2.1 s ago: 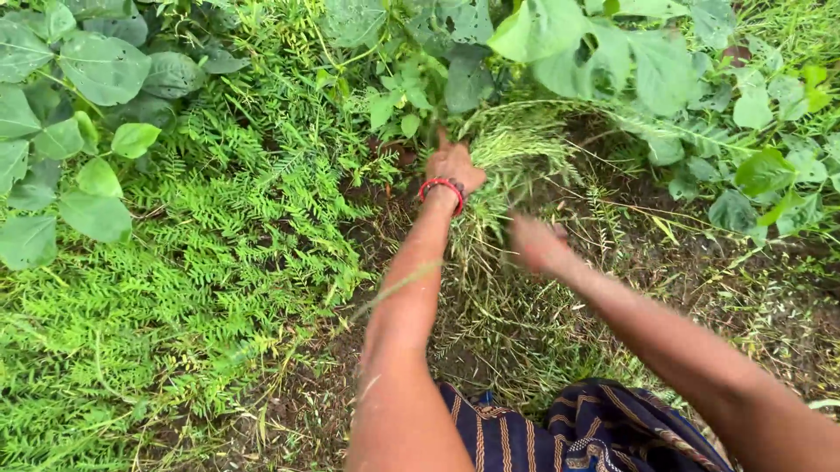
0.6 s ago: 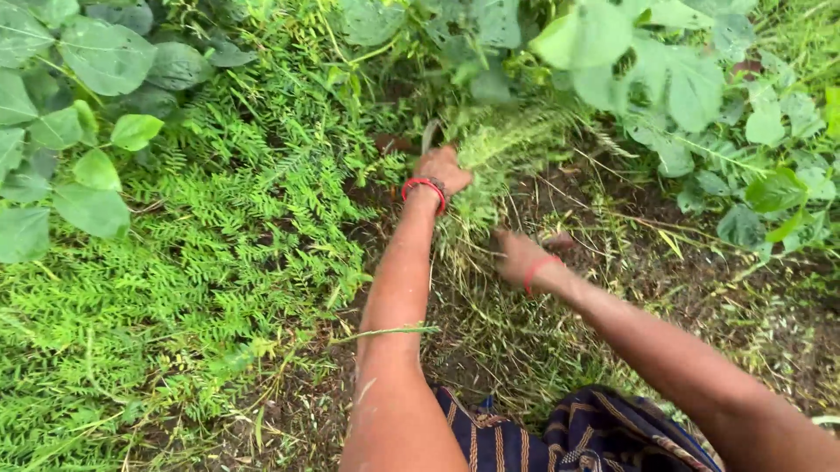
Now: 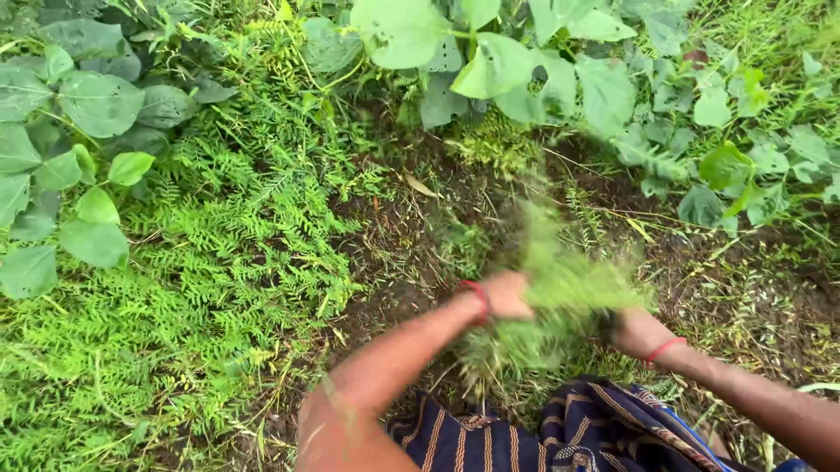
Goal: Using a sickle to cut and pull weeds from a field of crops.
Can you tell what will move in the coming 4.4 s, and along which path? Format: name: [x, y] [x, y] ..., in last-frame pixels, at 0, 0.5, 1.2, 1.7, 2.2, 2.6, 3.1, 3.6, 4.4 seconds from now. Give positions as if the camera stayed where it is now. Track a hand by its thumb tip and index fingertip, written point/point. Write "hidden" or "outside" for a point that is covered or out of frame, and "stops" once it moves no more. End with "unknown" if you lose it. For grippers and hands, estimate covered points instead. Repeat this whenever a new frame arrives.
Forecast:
curved metal sickle with dark handle: [608, 323] hidden hidden [541, 253] [528, 223] [521, 235] [513, 249] [633, 171] outside
large bundle of long grassy weeds: [545, 302] [520, 203] [509, 181] [503, 196] [465, 181] [469, 171] [467, 199] [509, 265] [570, 348]
left hand: [526, 309]/[518, 298] [498, 222]/[491, 192] [503, 158]/[488, 147] [489, 203]/[476, 192] [448, 172]/[430, 173] [455, 166]/[437, 146] [470, 191]/[458, 184] [506, 284]/[478, 258] [549, 374]/[553, 338]
right hand: [599, 330]/[591, 312] [551, 219]/[541, 209] [522, 223]/[525, 217] [559, 274]/[555, 262] [551, 274]/[543, 252] [510, 220]/[497, 192] [547, 281]/[530, 258] [715, 227]/[693, 198] outside

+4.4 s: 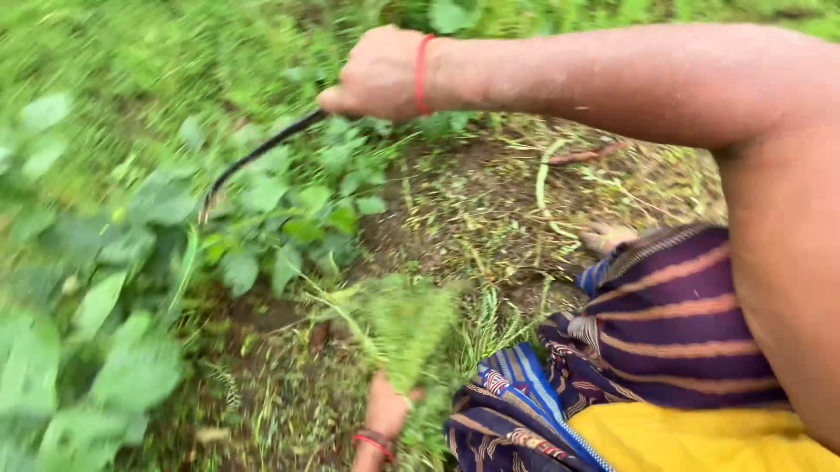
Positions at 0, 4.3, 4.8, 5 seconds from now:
curved metal sickle with dark handle: [265, 146] [629, 1] [607, 13] [611, 1]
right hand: [358, 107]/[350, 102] [611, 37]/[624, 37] [592, 48]/[602, 49] [596, 39]/[608, 37]

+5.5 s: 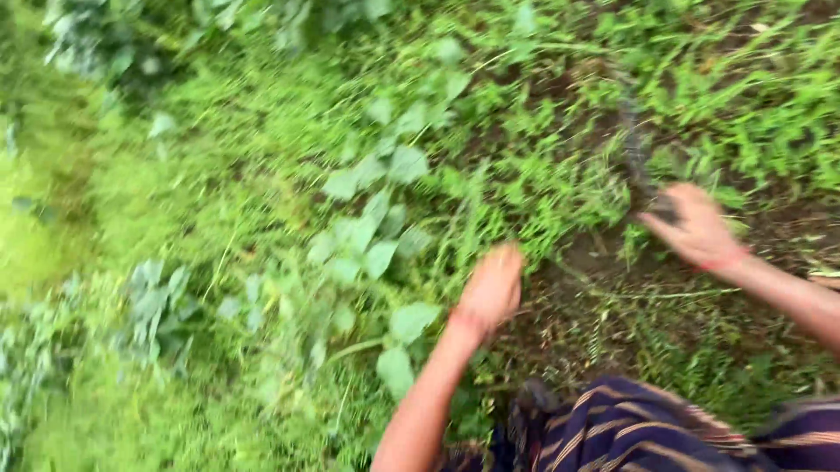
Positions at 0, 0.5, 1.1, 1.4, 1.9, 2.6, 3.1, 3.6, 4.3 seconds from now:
curved metal sickle with dark handle: [637, 155] [690, 160] [674, 145] [679, 110] [579, 151] [559, 218] [602, 202] [647, 218] [689, 217]
trailing broad-leaved vine: [374, 210] [353, 217] [388, 350] [349, 331] [314, 362] [290, 368] [282, 364] stops
left hand: [510, 275]/[516, 255] [380, 213]/[372, 198] [315, 382]/[316, 377] [252, 360]/[251, 355] [516, 368]/[493, 353] [300, 425]/[296, 422] [384, 374]/[374, 361] [556, 343]/[557, 325] [713, 403]/[711, 373]
right hand: [641, 220]/[660, 203] [694, 221]/[723, 214] [685, 209]/[716, 202] [702, 192]/[728, 193] [643, 215]/[661, 186] [603, 255]/[621, 230] [660, 254]/[670, 221] [704, 274]/[709, 245] [737, 294]/[748, 259]

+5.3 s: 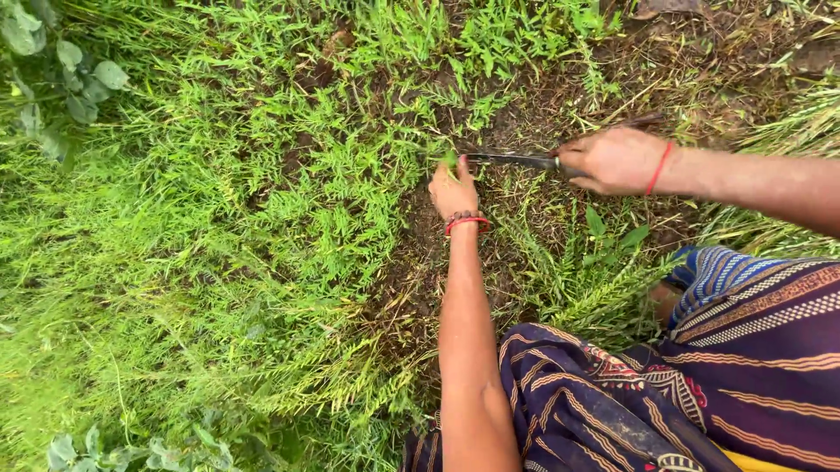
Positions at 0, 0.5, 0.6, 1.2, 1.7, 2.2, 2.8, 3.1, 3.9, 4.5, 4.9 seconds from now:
curved metal sickle with dark handle: [518, 160] [577, 153] [546, 149] [550, 185] [520, 145] [551, 143] [512, 149] [557, 182] [508, 146] [480, 175] [508, 180]
small handful of green weeds: [449, 161] [435, 198] [427, 189] [456, 193] [418, 210] [443, 178] [446, 158] [449, 190] [409, 207] [404, 182] [444, 209]
left hand: [461, 157]/[450, 155] [444, 185]/[447, 185] [442, 182]/[438, 175] [474, 181]/[483, 184] [427, 196]/[430, 194] [464, 171]/[439, 169] [454, 158]/[454, 154] [458, 185]/[462, 182] [419, 190]/[419, 189] [417, 176]/[401, 175] [458, 198]/[456, 198]
right hand: [571, 184]/[567, 162] [634, 188]/[630, 165] [597, 180]/[600, 159] [608, 213]/[601, 186] [571, 179]/[573, 152] [609, 180]/[611, 160] [575, 180]/[574, 162] [621, 212]/[611, 194] [563, 170]/[560, 153] [543, 189]/[536, 181] [580, 199]/[567, 186]

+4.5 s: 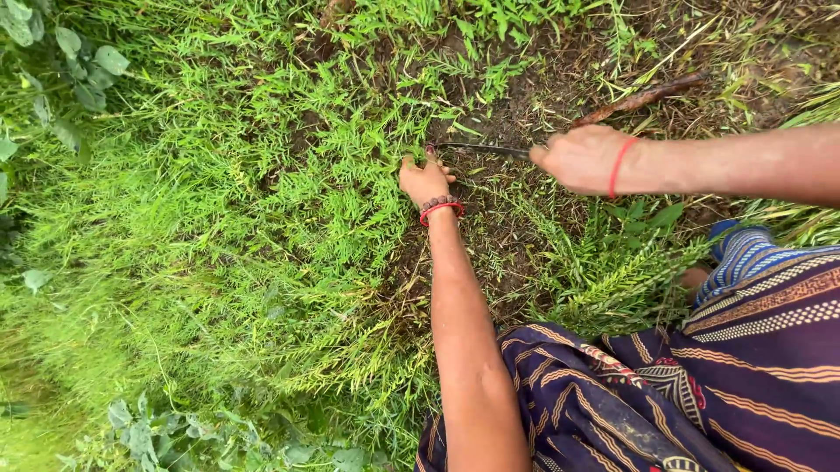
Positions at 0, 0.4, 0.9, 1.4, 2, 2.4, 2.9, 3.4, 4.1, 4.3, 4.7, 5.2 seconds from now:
curved metal sickle with dark handle: [496, 149] [526, 156] [550, 134] [483, 153] [557, 191] [482, 163] [502, 183] [492, 189] [483, 175] [464, 200] [477, 216] [482, 200]
small handful of green weeds: [416, 157] [459, 185] [473, 212] [404, 189] [451, 194] [400, 204] [422, 205] [411, 202] [398, 258] [403, 238] [389, 224] [388, 271]
left hand: [430, 150]/[413, 149] [474, 173]/[472, 173] [494, 200]/[495, 202] [423, 179]/[418, 173] [469, 184]/[473, 181] [421, 197]/[415, 196] [442, 198]/[445, 198] [428, 190]/[432, 196] [413, 243]/[418, 245] [428, 224]/[430, 235] [416, 217]/[410, 225] [413, 253]/[413, 263]
right hand: [566, 164]/[558, 155] [608, 175]/[594, 160] [626, 171]/[618, 143] [550, 163]/[539, 151] [643, 210]/[616, 195] [546, 167]/[538, 157] [574, 204]/[553, 180] [563, 209]/[547, 185] [563, 181]/[549, 167] [520, 203]/[508, 188] [536, 227]/[531, 220] [553, 208]/[544, 196]

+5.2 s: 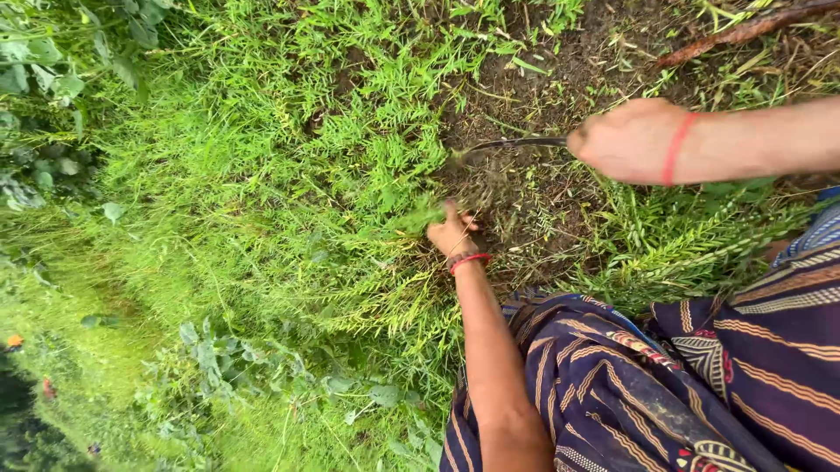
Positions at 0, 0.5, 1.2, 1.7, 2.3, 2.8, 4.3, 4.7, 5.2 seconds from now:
curved metal sickle with dark handle: [525, 142] [530, 177] [484, 178] [537, 144] [506, 166] [555, 84] [529, 162] [512, 116] [493, 145]
small handful of green weeds: [423, 216] [431, 189] [413, 195] [483, 186] [411, 192] [442, 179] [417, 189] [417, 185] [405, 159]
left hand: [449, 200]/[449, 210] [459, 178]/[454, 186] [444, 185]/[429, 199] [509, 181]/[515, 191] [442, 183]/[442, 187] [472, 163]/[461, 168] [442, 177]/[438, 178] [448, 169]/[445, 177] [435, 151]/[426, 158]
right hand: [605, 152]/[597, 138] [608, 188]/[595, 177] [530, 184]/[527, 175] [621, 153]/[604, 138] [553, 175]/[549, 165] [649, 100]/[630, 81] [601, 177]/[598, 170] [574, 131]/[565, 112] [552, 170]/[550, 158]

